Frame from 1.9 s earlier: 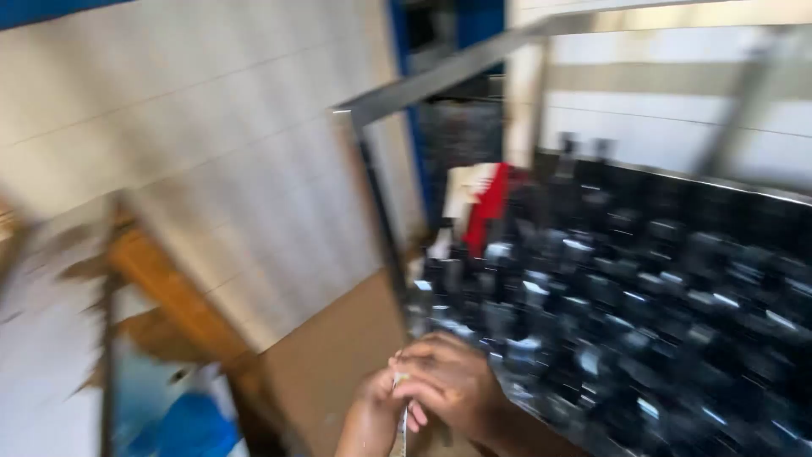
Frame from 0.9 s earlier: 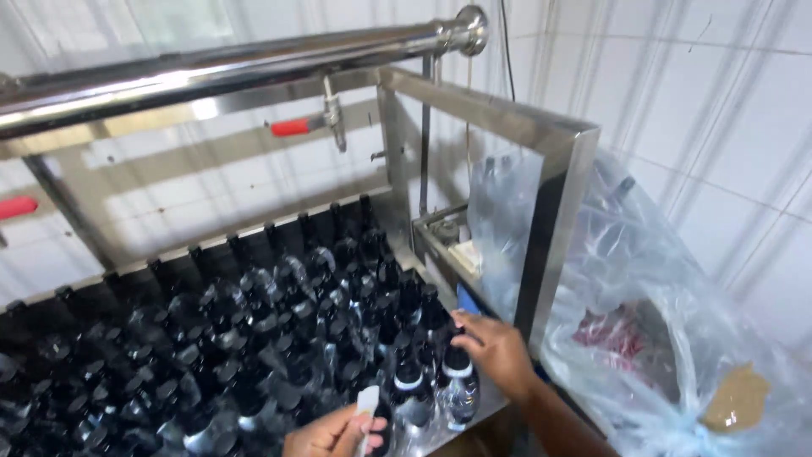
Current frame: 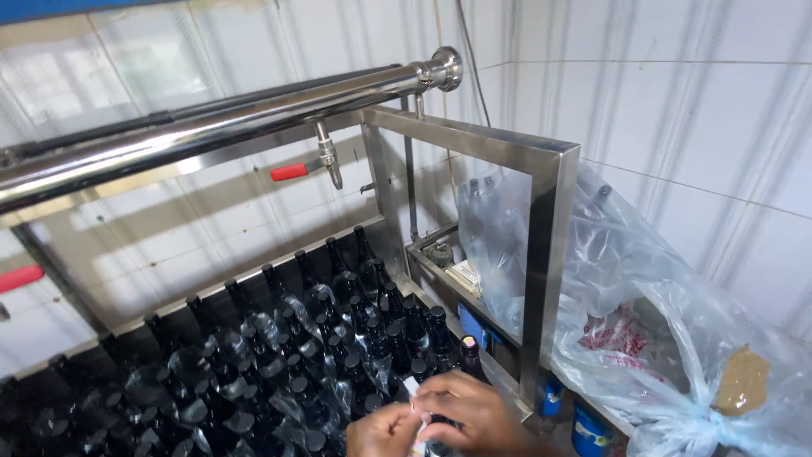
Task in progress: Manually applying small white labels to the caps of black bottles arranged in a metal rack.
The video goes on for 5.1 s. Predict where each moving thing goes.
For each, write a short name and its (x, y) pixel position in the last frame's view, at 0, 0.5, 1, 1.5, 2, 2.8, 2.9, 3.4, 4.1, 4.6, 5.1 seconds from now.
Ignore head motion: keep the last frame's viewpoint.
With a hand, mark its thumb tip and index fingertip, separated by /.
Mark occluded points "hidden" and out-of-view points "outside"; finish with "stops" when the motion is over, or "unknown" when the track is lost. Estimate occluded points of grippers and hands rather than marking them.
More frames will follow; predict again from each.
white strip of round labels: (417, 416) (406, 431) (407, 370) (406, 357) (405, 350) (373, 355) (370, 357) (364, 364) (366, 354) (360, 377) (330, 361)
left hand: (424, 414)/(423, 412) (407, 425)/(418, 419) (410, 390)/(415, 376) (407, 371)/(407, 354) (409, 357)/(411, 366) (381, 381)/(381, 379) (377, 383)/(377, 375) (377, 391)/(376, 380) (371, 362)/(371, 366) (359, 372)/(361, 359) (338, 373)/(337, 364)
right hand: (421, 435)/(414, 401) (408, 407)/(392, 409) (440, 326)/(428, 308) (444, 327)/(431, 314) (427, 343)/(418, 324) (404, 285)/(400, 288) (409, 297)/(400, 295) (422, 314)/(401, 310) (386, 340)/(372, 323) (351, 354)/(350, 360) (337, 368)/(326, 336)

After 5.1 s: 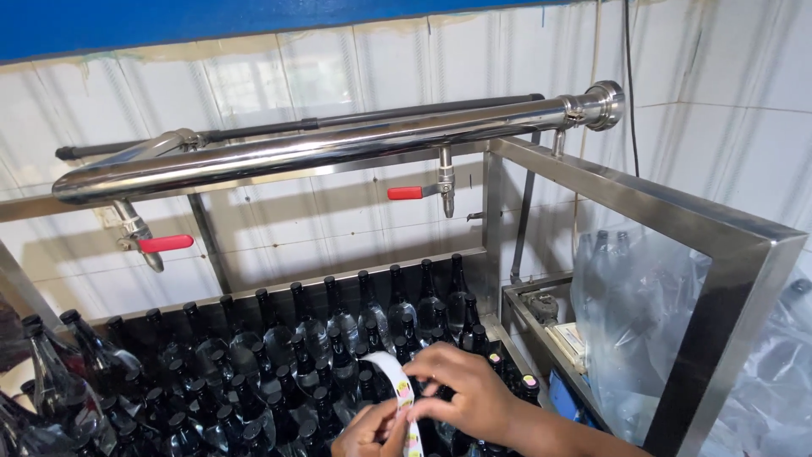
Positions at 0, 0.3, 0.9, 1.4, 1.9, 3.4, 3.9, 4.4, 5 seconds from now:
white strip of round labels: (403, 396) (411, 427) (397, 391) (402, 397) (401, 403) hidden hidden hidden (366, 422)
right hand: (409, 411)/(406, 371) (415, 392)/(409, 395) (484, 337)/(472, 322) (487, 337)/(471, 325) (423, 391)/(410, 371) (485, 304)/(466, 287) (487, 301)/(468, 287) (471, 301)/(463, 286) (357, 389)/(345, 396)

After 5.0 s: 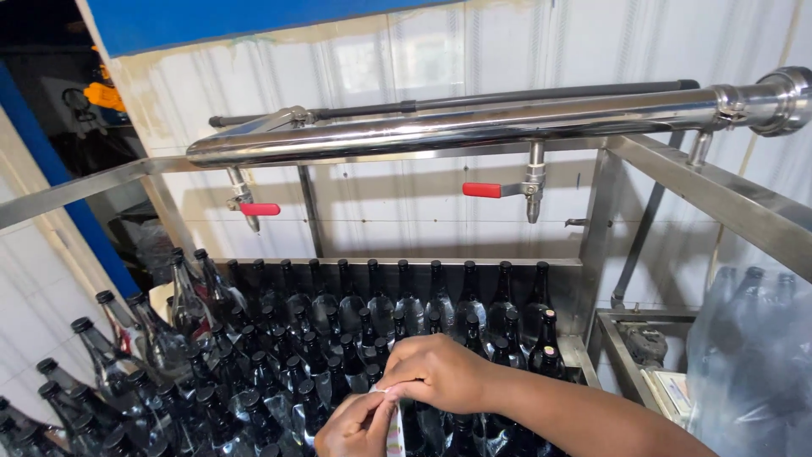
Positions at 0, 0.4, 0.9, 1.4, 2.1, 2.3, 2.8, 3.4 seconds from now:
white strip of round labels: (395, 423) (404, 387) (406, 389) (407, 390) (391, 414) (395, 416) (386, 402) (393, 404)
left hand: (395, 393)/(393, 396) (413, 385)/(414, 381) unknown
right hand: (389, 389)/(378, 391) (446, 291)/(441, 297) (558, 279)/(535, 259) (563, 282)/(534, 262) (383, 409)/(373, 380) (385, 381)/(376, 374) (453, 271)/(450, 272) (521, 275)/(503, 259)

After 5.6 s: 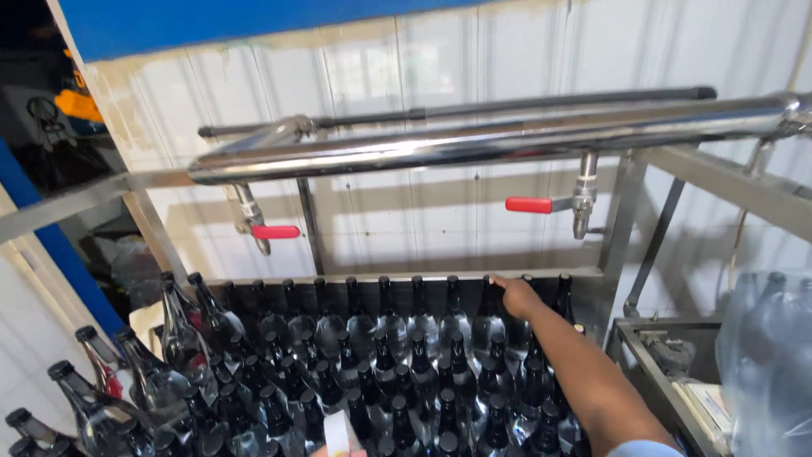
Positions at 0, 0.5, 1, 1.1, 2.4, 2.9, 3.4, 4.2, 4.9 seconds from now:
white strip of round labels: hidden hidden (325, 452) (327, 452) hidden hidden (334, 453) (382, 444) (365, 448)
right hand: (507, 297)/(491, 278) (506, 293)/(488, 268) (428, 296)/(425, 295) (395, 346)/(399, 346) (460, 293)/(447, 262) (464, 294)/(445, 268) (431, 288)/(433, 275) (408, 364)/(391, 373) (493, 349)/(448, 326)

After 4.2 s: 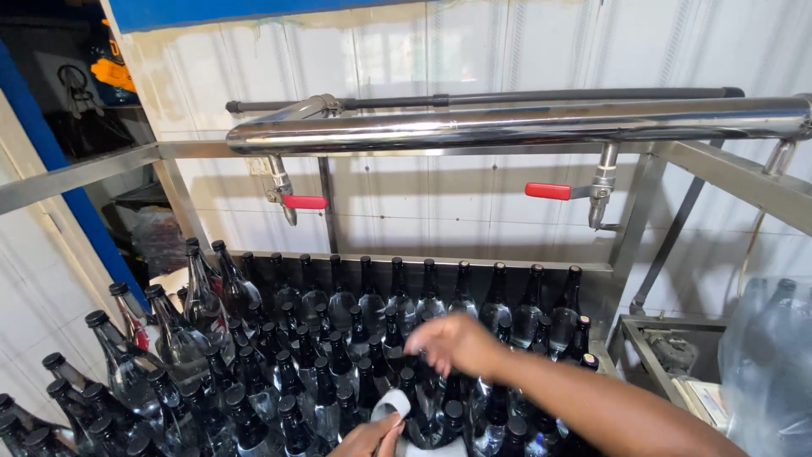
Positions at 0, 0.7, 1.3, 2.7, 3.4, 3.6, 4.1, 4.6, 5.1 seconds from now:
white strip of round labels: (395, 413) (378, 416) (377, 415) (407, 415) (408, 422) (425, 441) (427, 417) (414, 414) (418, 420)
left hand: (397, 434)/(401, 414) (382, 428)/(385, 434) (387, 415)/(391, 420) (412, 436)/(411, 420) (412, 418)/(410, 414) (429, 432)/(422, 413) (422, 429)/(423, 412) (423, 436)/(418, 421) (429, 441)/(424, 426)
right hand: (425, 339)/(409, 346) (501, 336)/(459, 313) (458, 320)/(457, 320) (538, 338)/(498, 318) (427, 438)/(418, 395) (425, 423)/(416, 408) (463, 357)/(459, 362) (573, 325)/(545, 308) (588, 348)/(543, 318)

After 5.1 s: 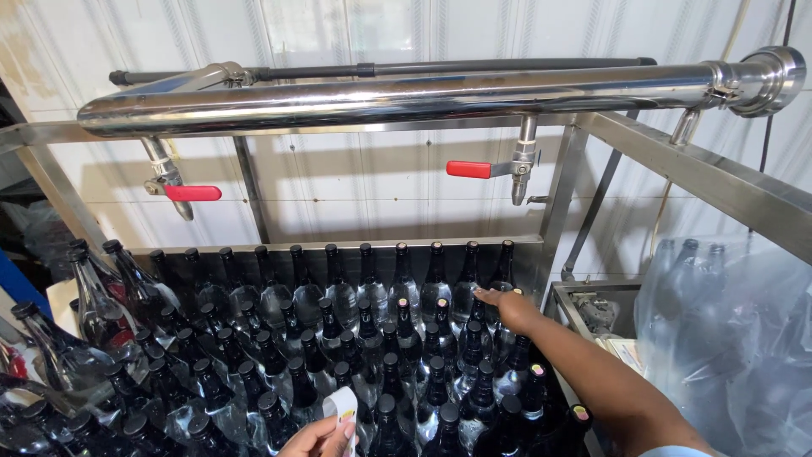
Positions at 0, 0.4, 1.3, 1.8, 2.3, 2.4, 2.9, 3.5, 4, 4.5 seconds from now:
white strip of round labels: (343, 411) (349, 409) (344, 412) (333, 416) (338, 424) (336, 413) (365, 437) (361, 415) (374, 420) (382, 429)
left hand: (353, 430)/(349, 416) (356, 421)/(353, 423) (349, 420)/(344, 403) (339, 431)/(336, 412) (343, 425)/(338, 416) (341, 416)/(339, 414) (364, 421)/(367, 406) (365, 428)/(360, 404) (376, 435)/(373, 409) (380, 421)/(372, 408)
right hand: (513, 317)/(473, 293) (476, 286)/(474, 280) (382, 323)/(376, 328) (425, 340)/(384, 320) (398, 333)/(397, 316) (370, 342)/(363, 328) (357, 414)/(348, 411) (462, 337)/(428, 316) (476, 351)/(430, 320) (379, 429)/(366, 399)

